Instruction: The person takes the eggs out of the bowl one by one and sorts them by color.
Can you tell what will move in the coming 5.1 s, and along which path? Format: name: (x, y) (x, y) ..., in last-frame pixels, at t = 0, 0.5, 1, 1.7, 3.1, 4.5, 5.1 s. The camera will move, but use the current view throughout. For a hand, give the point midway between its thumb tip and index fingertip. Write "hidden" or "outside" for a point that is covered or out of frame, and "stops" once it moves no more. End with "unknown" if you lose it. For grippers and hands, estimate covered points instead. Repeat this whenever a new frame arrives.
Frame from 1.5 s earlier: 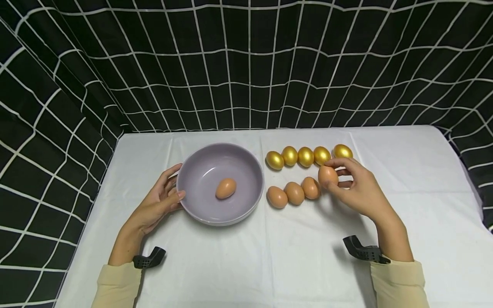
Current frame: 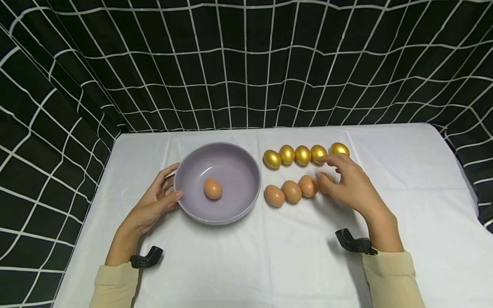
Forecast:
brown egg: (213, 189) (213, 189) (213, 189) (213, 189) (204, 180) (220, 168) (251, 159)
right hand: (322, 167) (297, 160) (264, 160) (231, 174) (217, 182) (233, 171) (265, 160)

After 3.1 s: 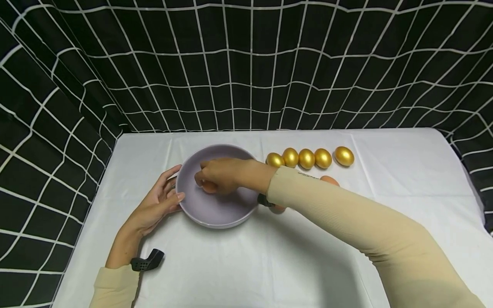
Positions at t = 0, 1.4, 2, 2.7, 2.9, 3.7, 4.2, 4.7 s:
brown egg: (210, 185) (226, 175) (261, 165) (313, 172) (326, 171) (351, 178) (350, 183) (349, 186)
right hand: (219, 184) (236, 174) (269, 163) (317, 167) (328, 167) (349, 170) (346, 177) (344, 180)

